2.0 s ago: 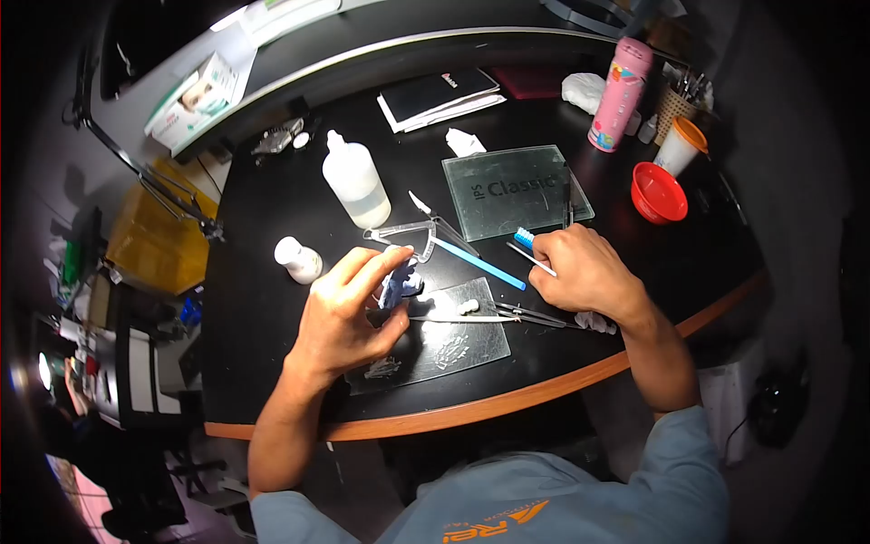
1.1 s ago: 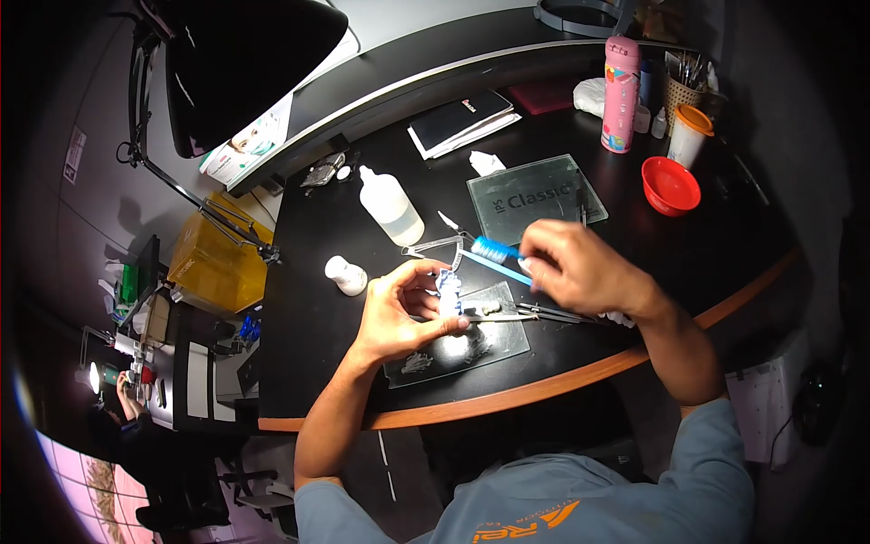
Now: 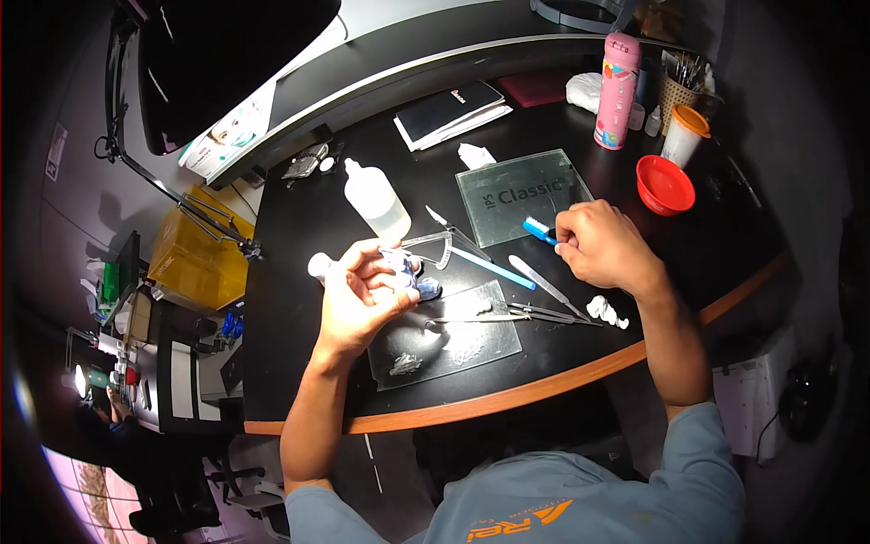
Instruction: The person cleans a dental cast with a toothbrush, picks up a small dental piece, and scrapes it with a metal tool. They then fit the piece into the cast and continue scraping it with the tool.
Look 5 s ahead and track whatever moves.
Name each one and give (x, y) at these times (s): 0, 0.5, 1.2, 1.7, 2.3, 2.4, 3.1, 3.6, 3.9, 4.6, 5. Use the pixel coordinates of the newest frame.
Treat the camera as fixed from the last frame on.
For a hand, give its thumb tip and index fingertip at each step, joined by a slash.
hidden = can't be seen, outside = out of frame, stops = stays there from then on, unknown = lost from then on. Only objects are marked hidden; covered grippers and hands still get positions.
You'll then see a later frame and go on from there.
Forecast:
pale blue partial dental cast: (402, 269) (423, 281) (448, 296) (450, 302) (446, 298) (445, 296) (448, 298) (448, 300) (449, 300) (447, 299) (454, 305)
blue toothbrush: (548, 235) (560, 267) stops
small white dental crown piece: (481, 306) (475, 300) (465, 290) (461, 307) (449, 288) (449, 286) (457, 284) (457, 288) (458, 288) (454, 287) (457, 297)
left hand: (418, 298)/(397, 242) (439, 308)/(424, 254) (468, 323)/(444, 276) (473, 332)/(451, 275) (462, 316)/(451, 272) (458, 315)/(449, 270) (457, 317)/(450, 279) (455, 317)/(449, 286) (457, 317)/(452, 287) (455, 317)/(440, 279) (454, 318)/(446, 288)
right hand: (564, 247)/(569, 244) (492, 312)/(488, 305) (474, 291)/(475, 286) (469, 311)/(469, 303) (478, 314)/(454, 285) (476, 307)/(455, 282) (474, 299)/(460, 280) (474, 303)/(459, 283) (475, 306)/(459, 284) (476, 306)/(459, 283) (475, 321)/(462, 292)

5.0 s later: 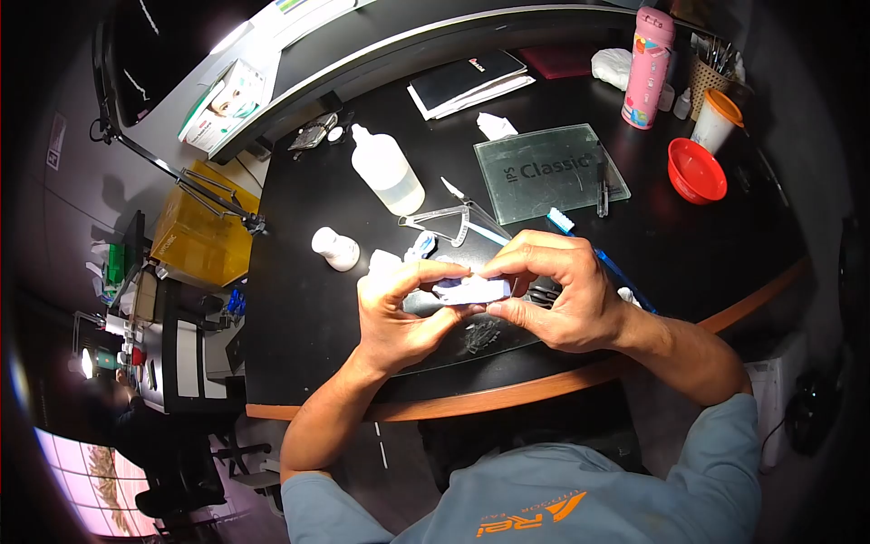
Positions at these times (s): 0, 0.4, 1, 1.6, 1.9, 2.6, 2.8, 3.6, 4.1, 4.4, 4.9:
small white dental crown piece: (474, 279) (474, 280) (476, 283) (477, 272) (489, 286) (492, 291) (491, 293) (496, 294) (493, 293) (491, 290) (494, 286)
right hand: (496, 309)/(482, 275) (495, 310)/(485, 277) (494, 315)/(484, 278) (496, 301)/(489, 269) (502, 298)/(499, 284) (502, 298)/(503, 289) (501, 301)/(499, 292) (508, 293)/(499, 293) (510, 297)/(496, 291) (503, 299)/(503, 287) (504, 294)/(506, 284)

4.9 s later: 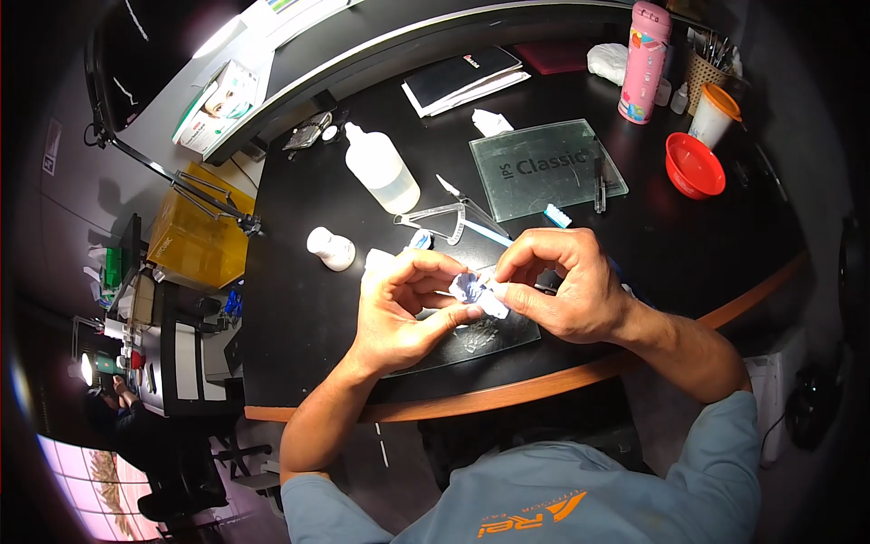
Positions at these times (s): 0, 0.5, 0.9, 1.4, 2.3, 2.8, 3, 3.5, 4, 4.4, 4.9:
pale blue partial dental cast: (478, 294) (432, 253) (431, 253) (443, 270) (458, 282) (463, 284) (466, 285) (470, 287) (478, 291) stops
flat-handled metal scalpel: hidden hidden (555, 261) (559, 258) (564, 242) (542, 292) (546, 298) (547, 301) (555, 297) (555, 300) (554, 304)
left hand: (471, 313)/(460, 273) (430, 264)/(414, 224) (429, 257)/(420, 220) (438, 272)/(443, 237) (452, 283)/(460, 248) (459, 289)/(464, 254) (465, 295)/(463, 257) (466, 296)/(459, 271) (474, 305)/(460, 275) (475, 308)/(456, 282) (476, 310)/(455, 285)
right hand: (501, 293)/(503, 282) (519, 299)/(519, 290) (557, 237)/(558, 231) (577, 275)/(578, 264) (536, 266)/(551, 226) (502, 294)/(502, 279) (498, 296)/(491, 282) (489, 299)/(485, 282) (496, 292)/(502, 282) (492, 295)/(508, 289) (494, 299)/(508, 295)

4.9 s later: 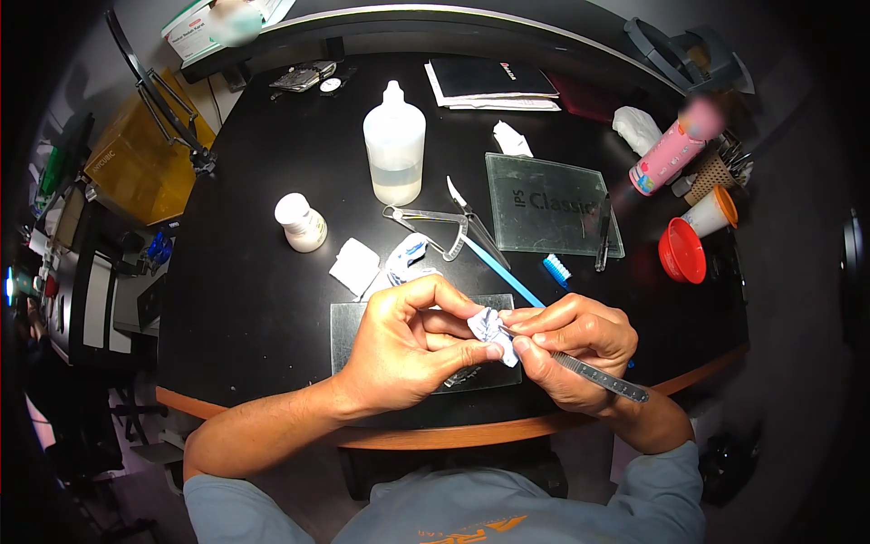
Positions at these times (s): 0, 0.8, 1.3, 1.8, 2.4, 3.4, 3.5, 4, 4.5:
pale blue partial dental cast: (493, 335) (498, 346) (498, 349) (496, 346) (496, 353) (496, 344) stops
flat-handled metal scalpel: (578, 366) (585, 372) (590, 378) (590, 378) (586, 387) stops
left hand: (486, 351)/(468, 318) (484, 353)/(476, 324) (483, 353)/(477, 325) (495, 361)/(483, 338) (488, 364)/(478, 349) (490, 354)/(484, 335) (492, 355)/(486, 334) (500, 363)/(484, 338) (497, 363)/(478, 340)
right hand: (514, 346)/(535, 347) (525, 354)/(539, 353) (528, 361)/(544, 361) (527, 355)/(551, 360) (525, 356)/(548, 362) (526, 355)/(548, 361) (525, 356)/(547, 362) stops

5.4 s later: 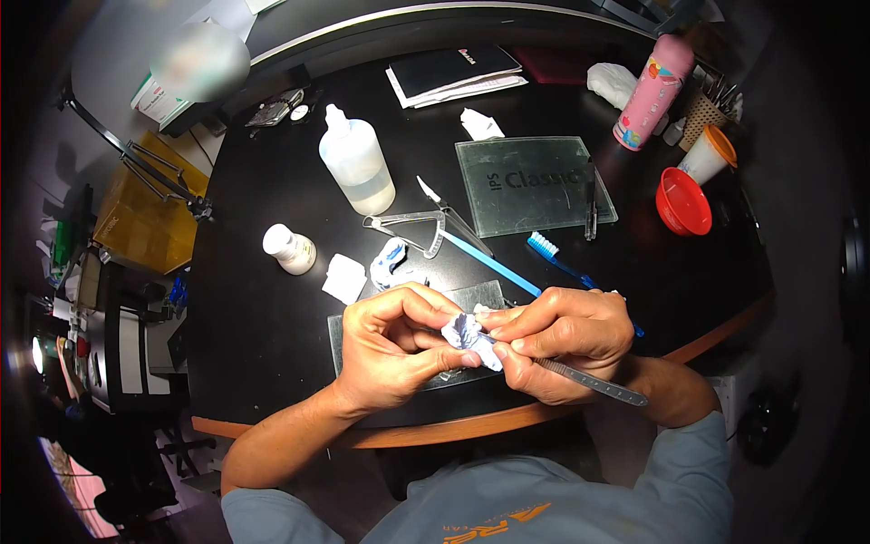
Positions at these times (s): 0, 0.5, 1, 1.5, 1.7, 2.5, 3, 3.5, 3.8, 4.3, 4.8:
left hand: (465, 353)/(442, 331) (464, 356)/(447, 328) (464, 360)/(446, 331) (461, 364)/(446, 335) (462, 365)/(447, 336) (460, 360)/(453, 326) (448, 350)/(458, 315) (447, 356)/(455, 321) (446, 349)/(459, 322) (446, 349)/(456, 323) (447, 359)/(467, 314)

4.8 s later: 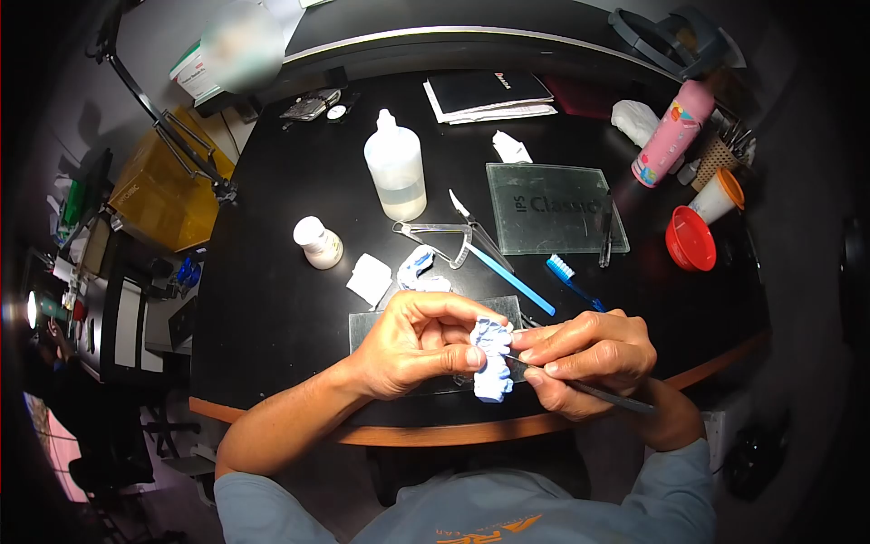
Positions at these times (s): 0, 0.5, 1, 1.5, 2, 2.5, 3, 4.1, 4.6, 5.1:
pale blue partial dental cast: (491, 358) (487, 336) (487, 332) (482, 330) (476, 336) (478, 336) (480, 336) (490, 326) stops
flat-handled metal scalpel: (585, 388) (585, 387) (578, 384) (574, 375) (566, 379) (567, 381) (570, 385) (575, 379) (570, 384) (568, 387)
left hand: (474, 360)/(495, 321) (475, 333)/(492, 292) (485, 354)/(500, 285) (491, 360)/(497, 291) (482, 357)/(495, 299) (486, 358)/(497, 300) (493, 361)/(502, 302) (494, 354)/(498, 289) stops
right hand: (526, 372)/(545, 370) (524, 358)/(538, 361) (520, 355)/(531, 349) (520, 351)/(530, 353) (512, 356)/(521, 351) (512, 359)/(519, 353) (517, 360)/(525, 356) (519, 348)/(531, 345) (517, 351)/(526, 344) (520, 351)/(538, 355)

